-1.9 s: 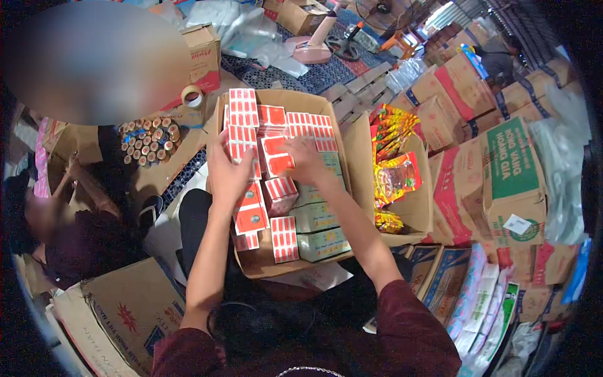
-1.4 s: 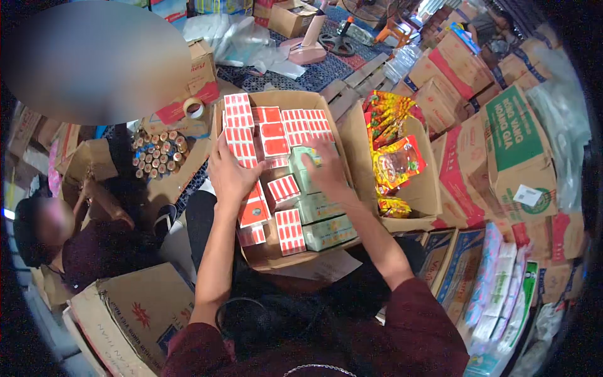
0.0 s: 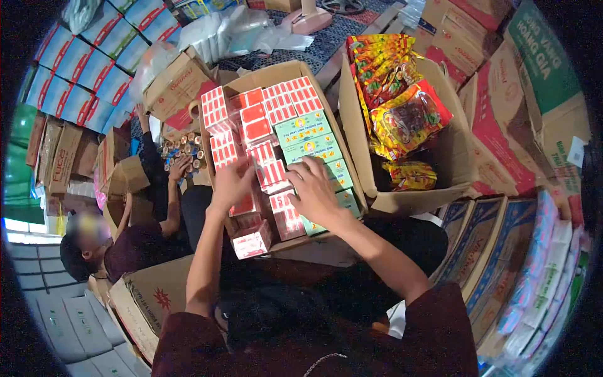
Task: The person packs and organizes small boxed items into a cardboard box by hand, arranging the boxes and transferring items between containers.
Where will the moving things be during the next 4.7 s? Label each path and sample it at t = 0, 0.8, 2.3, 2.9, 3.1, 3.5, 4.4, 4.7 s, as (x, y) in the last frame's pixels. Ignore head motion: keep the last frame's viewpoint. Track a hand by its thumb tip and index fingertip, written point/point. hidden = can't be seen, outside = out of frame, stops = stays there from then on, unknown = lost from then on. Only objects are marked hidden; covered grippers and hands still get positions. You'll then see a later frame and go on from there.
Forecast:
red and white wrapped box pack: (251, 239) (251, 239) (285, 220) (284, 235) (289, 223) (291, 220) (287, 222) (285, 217)
red and white wrapped box pack: (287, 215) (284, 214) (302, 172) (257, 216) (220, 202) (218, 203) (258, 228) (259, 226)
left hand: (256, 165)/(249, 158) (253, 219)/(245, 186) (276, 226)/(267, 213) (270, 228)/(259, 205) (238, 217)/(221, 197) (225, 207)/(201, 192) (259, 253)/(252, 226) (260, 254)/(247, 229)
right hand: (292, 194)/(287, 176) (282, 228)/(269, 205) (330, 157)/(336, 149) (278, 209)/(282, 191) (281, 210)/(284, 192) (290, 200)/(289, 186) (285, 223)/(279, 212) (355, 186)/(352, 178)

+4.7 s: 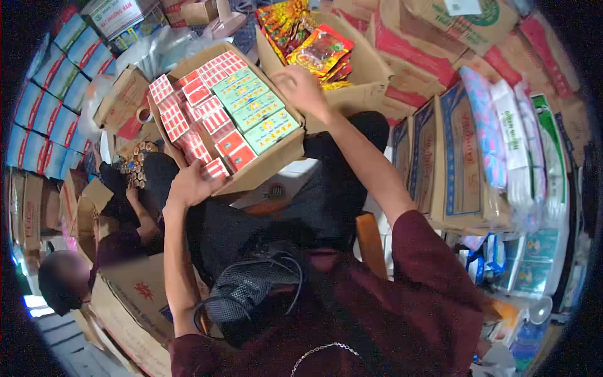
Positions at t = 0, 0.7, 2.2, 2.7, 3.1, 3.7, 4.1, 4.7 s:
red and white wrapped box pack: (215, 171) (215, 171) (219, 181) (211, 180) (220, 173) (241, 57) (285, 65) (326, 76)
red and yellow snack bags: (321, 52) (322, 52) (320, 52) (308, 47) (299, 43) (281, 36) stops
left hand: (218, 175)/(203, 164) (219, 158)/(216, 161) (219, 150)/(216, 162) (202, 147)/(212, 152) (228, 159)/(223, 147) (260, 52)/(244, 32) (341, 63)/(333, 48) (202, 120)/(188, 106)
right hand: (280, 85)/(276, 81) (329, 78)/(330, 73) (339, 53)/(336, 52) (328, 49)/(329, 53) (321, 31)/(332, 31) (281, 39)/(293, 33) (276, 53)/(295, 33) (279, 51)/(299, 25)

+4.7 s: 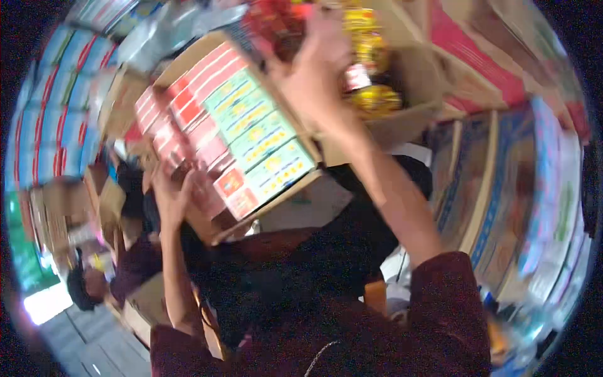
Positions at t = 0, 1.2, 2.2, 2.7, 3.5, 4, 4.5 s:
red and white wrapped box pack: (204, 193) (204, 193) (201, 193) (200, 193) (225, 196) (211, 188) (347, 14)
red and white wrapped box pack: (236, 192) (238, 193) (212, 192) (247, 90) (374, 22) (393, 75) (393, 75)
red and white wrapped box pack: (213, 154) (213, 154) (213, 154) (213, 154) (213, 154) (210, 143) (207, 133)
red and yellow snack bags: (281, 26) (322, 41) stops
left hand: (190, 167)/(170, 150) (239, 187)/(241, 177) (207, 200)/(221, 191) (162, 177)/(183, 163) (237, 194)/(203, 183) (189, 194)/(171, 171) (218, 126)/(190, 126)
right hand: (276, 63)/(303, 17) (236, 181)/(221, 162) (221, 162)/(216, 134) (292, 61)/(241, 77) (380, 15)/(343, 10) (210, 171)/(211, 141) (367, 1)/(299, 1)

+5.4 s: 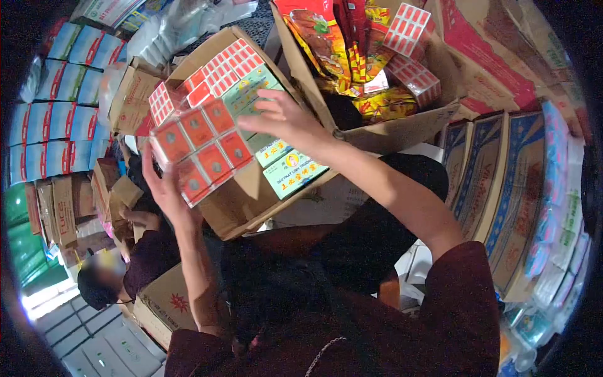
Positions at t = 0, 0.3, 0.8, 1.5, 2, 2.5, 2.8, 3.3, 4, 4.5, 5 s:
red and white wrapped box pack: (161, 104) (161, 104) (161, 104) (161, 104) (161, 104) (161, 104) (161, 104) (161, 104) (161, 104) (160, 103) (213, 166)
red and white wrapped box pack: (181, 145) (181, 145) (181, 145) (186, 146) (191, 150) (193, 151) (193, 159) (225, 125) (369, 30) (357, 41) (357, 41)
red and white wrapped box pack: (196, 137) (274, 79) (371, 43) (349, 75) stops
red and white wrapped box pack: (213, 168) (284, 118) (378, 79) (357, 107) stops
red and yellow snack bags: (334, 45) (334, 45) (334, 45) (339, 25) (339, 26) (340, 27) (348, 24) (348, 24) (348, 24) hidden hidden
left hand: (170, 158)/(151, 143) (202, 105)/(202, 80) (201, 141)/(168, 129) (218, 149)/(178, 150) (222, 143)/(187, 165) (223, 149)/(197, 167) (215, 158)/(199, 170) (262, 153)/(231, 136) (246, 100)/(240, 87) (174, 108)/(154, 110) (187, 145)/(199, 139)
right hand: (250, 112)/(253, 104) (293, 73)/(274, 77) (372, 34)/(394, 19) (344, 32)/(361, 7) (351, 35)/(363, 10) (345, 36)/(353, 15) (329, 46)/(341, 20) (242, 130)/(247, 88) (407, 18)/(418, 12) (292, 41)/(296, 22) (234, 136)/(220, 103)

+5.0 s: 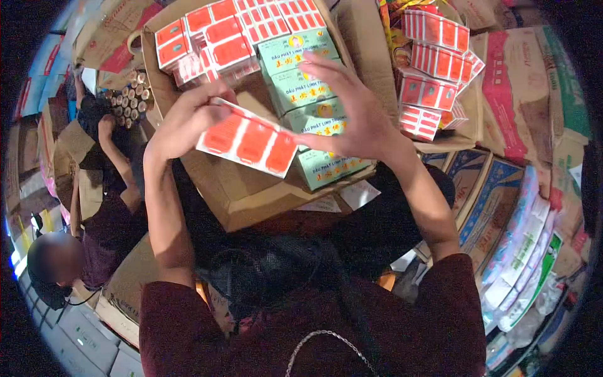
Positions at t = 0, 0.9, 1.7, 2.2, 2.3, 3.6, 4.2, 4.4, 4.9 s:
red and white wrapped box pack: (248, 139) (274, 162) stops
red and white wrapped box pack: (428, 93) (428, 93) (428, 93) (428, 93) (428, 93) (262, 108) (230, 180) (231, 179) (236, 176)
red and white wrapped box pack: (227, 41) (227, 41) (237, 113) (258, 108) (258, 108) (252, 112) stops
left hand: (225, 103)/(229, 95) (268, 146)/(263, 127) (207, 83)/(206, 84) (241, 110)/(239, 94) (238, 106)/(234, 93) (209, 51)/(224, 47) (214, 62)/(215, 57) (213, 61)/(215, 54) (228, 68)/(228, 60)
right hand: (310, 115)/(312, 65) (296, 97)/(287, 71) (244, 129)/(215, 88) (383, 71)/(410, 48) (436, 80)/(470, 74) (285, 77)/(301, 51) (217, 163)/(223, 150) (220, 157)/(218, 147) (226, 158)/(220, 148)

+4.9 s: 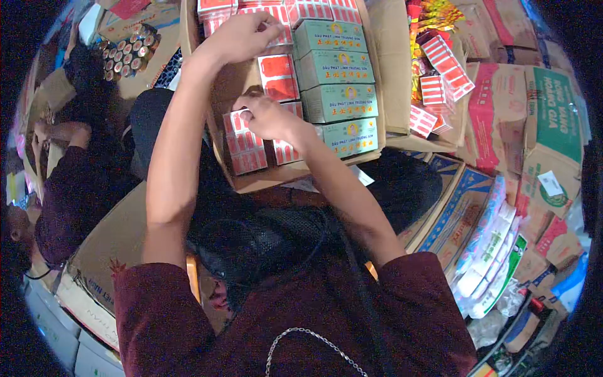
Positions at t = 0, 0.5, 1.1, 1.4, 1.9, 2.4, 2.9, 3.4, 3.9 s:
red and white wrapped box pack: (433, 90) (433, 90) (455, 98) (475, 98) (223, 71) (226, 103) (228, 86) stops
red and white wrapped box pack: (421, 121) (421, 121) (421, 121) (421, 121) (421, 121) (421, 121) (421, 121) (430, 123) (373, 34)
left hand: (282, 29)/(275, 24) (281, 55)/(274, 47) (282, 49)/(270, 43) (276, 23)/(265, 24) outside outside (276, 12)/(269, 12) (276, 22)/(272, 18) outside
right hand: (242, 119)/(235, 108) (338, 116)/(338, 97) (458, 97)/(456, 95) (468, 101)/(481, 97) (228, 70)/(240, 45) (232, 89)/(238, 79) (453, 119)/(458, 111) (425, 116)/(447, 109) (377, 65)/(423, 27)

